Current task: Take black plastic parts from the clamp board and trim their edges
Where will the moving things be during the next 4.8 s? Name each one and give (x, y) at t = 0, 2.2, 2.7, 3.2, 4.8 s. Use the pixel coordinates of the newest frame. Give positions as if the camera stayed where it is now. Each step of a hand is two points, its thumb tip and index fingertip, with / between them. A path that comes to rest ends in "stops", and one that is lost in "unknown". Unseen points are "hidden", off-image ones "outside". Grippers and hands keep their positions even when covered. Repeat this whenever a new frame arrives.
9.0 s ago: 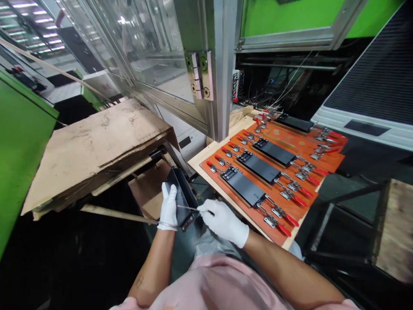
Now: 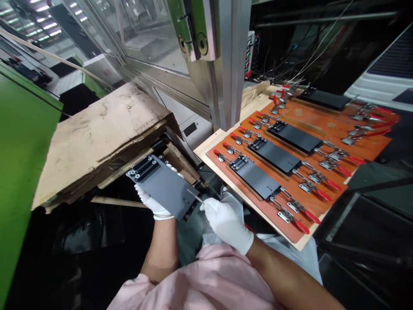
black plastic part: (164, 187) (192, 191) (188, 189) (164, 187) (175, 192)
thin metal trimming tool: (199, 200) (201, 207) (206, 207) (211, 207) (203, 203)
left hand: (135, 185)/(158, 164) (179, 179)/(194, 180) (173, 179)/(187, 177) (136, 184)/(157, 167) (153, 185)/(176, 167)
right hand: (206, 205)/(201, 210) (213, 214)/(207, 218) (220, 210)/(213, 213) (222, 214)/(216, 217) (199, 215)/(201, 209)

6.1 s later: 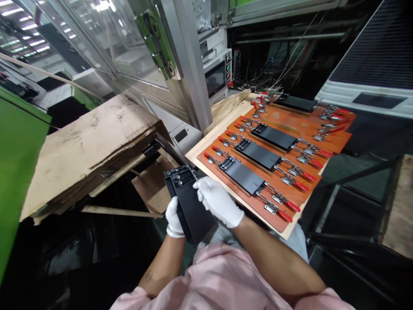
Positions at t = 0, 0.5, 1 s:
black plastic part: (190, 205) (175, 206) (173, 202)
thin metal trimming tool: (196, 178) (170, 192) (182, 196)
left hand: (179, 198)/(195, 191) (172, 198)/(172, 192) (175, 197)/(157, 183)
right hand: (201, 183)/(196, 190) (177, 198)/(176, 201) (187, 200)/(187, 204)

